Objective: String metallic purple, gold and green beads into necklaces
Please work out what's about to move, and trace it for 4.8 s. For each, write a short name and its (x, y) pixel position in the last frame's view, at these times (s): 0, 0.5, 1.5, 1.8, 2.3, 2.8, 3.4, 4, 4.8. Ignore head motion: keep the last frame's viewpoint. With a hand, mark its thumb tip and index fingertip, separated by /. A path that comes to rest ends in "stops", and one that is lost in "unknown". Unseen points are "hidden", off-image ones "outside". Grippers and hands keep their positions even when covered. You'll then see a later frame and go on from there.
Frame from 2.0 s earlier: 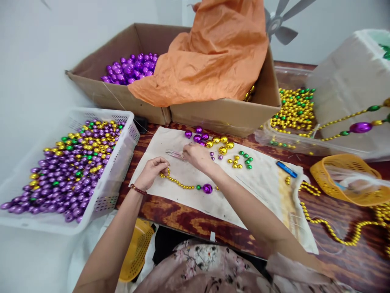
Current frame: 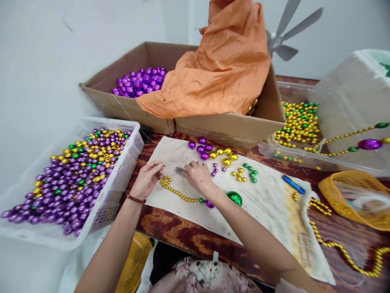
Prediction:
left hand: (165, 165)/(163, 167) (168, 168)/(166, 169) (134, 168)/(128, 173) (120, 172)/(115, 175) (123, 181)/(120, 183) (161, 167)/(158, 169) (139, 153)/(138, 159) (160, 167)/(159, 169) (166, 174)/(166, 175)
right hand: (185, 173)/(187, 173) (205, 161)/(203, 164) (231, 205)/(231, 198) (214, 179)/(212, 180) (201, 171)/(200, 172) (177, 167)/(179, 170) (245, 170)/(246, 171) (173, 168)/(173, 173) (173, 161)/(170, 161)

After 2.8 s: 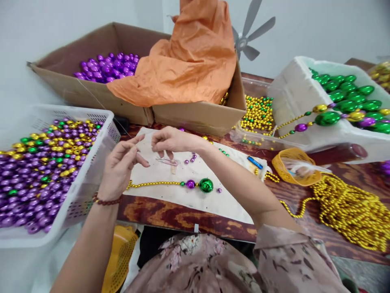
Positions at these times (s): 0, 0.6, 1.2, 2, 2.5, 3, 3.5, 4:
partly strung bead necklace on thread: (174, 183) (174, 183) (172, 184) (170, 183) (158, 183) (181, 184) stops
left hand: (138, 148)/(136, 152) (115, 142)/(114, 148) (138, 151)/(138, 155) (145, 157)/(145, 160) (146, 160)/(146, 162) (142, 157)/(144, 160) (142, 154)/(144, 156) (143, 152)/(145, 154)
right hand: (156, 150)/(157, 152) (217, 151)/(218, 152) (151, 151)/(151, 157) (152, 146)/(149, 147) (144, 167)/(145, 170) (146, 183)/(146, 186) (151, 189)/(149, 195) (153, 191)/(150, 196)

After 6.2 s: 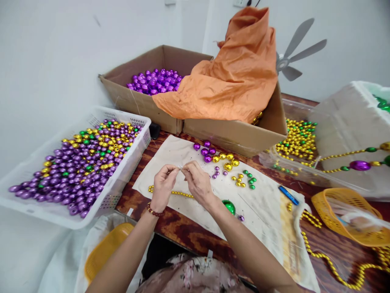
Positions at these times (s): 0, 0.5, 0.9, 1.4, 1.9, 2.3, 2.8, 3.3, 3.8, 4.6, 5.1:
partly strung bead necklace on thread: (191, 196) (192, 197) (193, 198) (192, 197) (191, 197) (193, 197) (195, 197) (196, 199) (198, 198) (202, 199) (198, 198)
pink thread snips: (189, 173) (189, 173) (189, 173) (189, 173) (189, 173) (189, 173) (189, 173) (189, 173) (189, 173) (189, 173) (200, 165)
left hand: (180, 169)/(178, 172) (182, 171)/(179, 176) (180, 171)/(177, 174) (179, 172)/(180, 175) (181, 171)/(180, 175) (182, 171)/(179, 174) (179, 175)/(178, 181) (191, 173)/(191, 177) (191, 176)/(189, 179) (185, 173)/(182, 172) (175, 170)/(173, 172)
right hand: (184, 170)/(181, 174) (184, 169)/(182, 173) (183, 166)/(182, 167) (183, 171)/(179, 171) (184, 171)/(181, 173) (182, 171)/(183, 172) (193, 162)/(193, 168) (195, 165)/(196, 171) (197, 168)/(197, 174) (197, 173)/(194, 173) (205, 167)/(201, 163)

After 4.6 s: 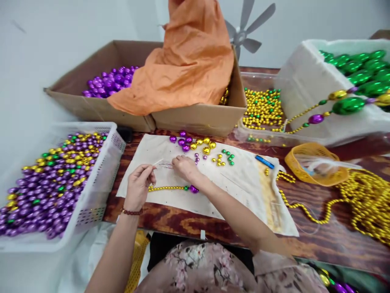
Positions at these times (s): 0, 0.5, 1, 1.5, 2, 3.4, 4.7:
partly strung bead necklace on thread: (179, 188) (174, 188) (160, 189) (152, 191) (171, 189) (183, 184) (173, 178)
pink thread snips: (166, 165) (174, 156) (161, 174) (145, 181) (164, 163) (174, 157) (174, 157)
blue lighter: (264, 162) (264, 162) (264, 162) (264, 162) (264, 162) (264, 142) (156, 132)
left hand: (156, 168)/(155, 168) (145, 168)/(146, 170) (147, 170)/(149, 172) (138, 179)/(140, 180) (141, 176)/(144, 177) (163, 143)/(158, 145) (151, 130)/(152, 133)
right hand: (177, 165)/(175, 166) (183, 157)/(180, 155) (163, 176)/(158, 177) (146, 183)/(148, 185) (162, 166)/(163, 167) (264, 141)/(261, 138) (158, 130)/(158, 139)

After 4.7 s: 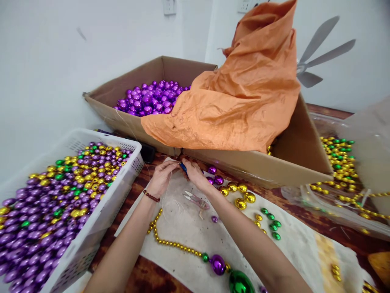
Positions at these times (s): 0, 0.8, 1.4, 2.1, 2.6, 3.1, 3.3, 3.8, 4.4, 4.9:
partly strung bead necklace on thread: (195, 252) (195, 252) (196, 251) (200, 268) outside outside outside outside outside outside
pink thread snips: (196, 199) (196, 199) (196, 199) (196, 199) (196, 199) (196, 199) (196, 199) (180, 194) (189, 198) (196, 199)
blue lighter: (183, 168) (183, 168) (184, 168) (298, 228) (296, 227) (303, 234) stops
left hand: (179, 164)/(178, 165) (179, 165)/(178, 166) (179, 165)/(178, 165) (158, 168)/(157, 169) (147, 184)/(150, 184) (120, 209)/(128, 207) (108, 207)/(115, 207) (124, 195)/(126, 197) (145, 197)/(144, 181) (233, 276)/(236, 265)
right hand: (183, 158)/(181, 170) (183, 159)/(181, 171) (182, 159)/(178, 170) (297, 231)/(296, 229) (296, 231)/(291, 224) (164, 214)/(161, 217) (169, 170)/(165, 174) (179, 196)/(177, 195) (194, 226)/(191, 226) outside

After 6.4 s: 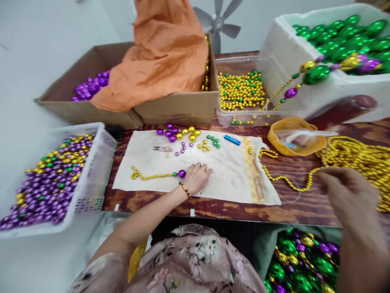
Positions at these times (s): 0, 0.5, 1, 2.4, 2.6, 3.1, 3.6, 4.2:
partly strung bead necklace on thread: (169, 175) (167, 172) (167, 171) (171, 170) (169, 169) (175, 167) (176, 164) (184, 165)
left hand: (206, 176)/(207, 175) (205, 178)/(204, 177) (205, 178)/(204, 177) (204, 186)/(205, 175) (201, 179)/(202, 179) (182, 143)/(182, 141) (187, 135)/(186, 133) (203, 140)/(201, 129)

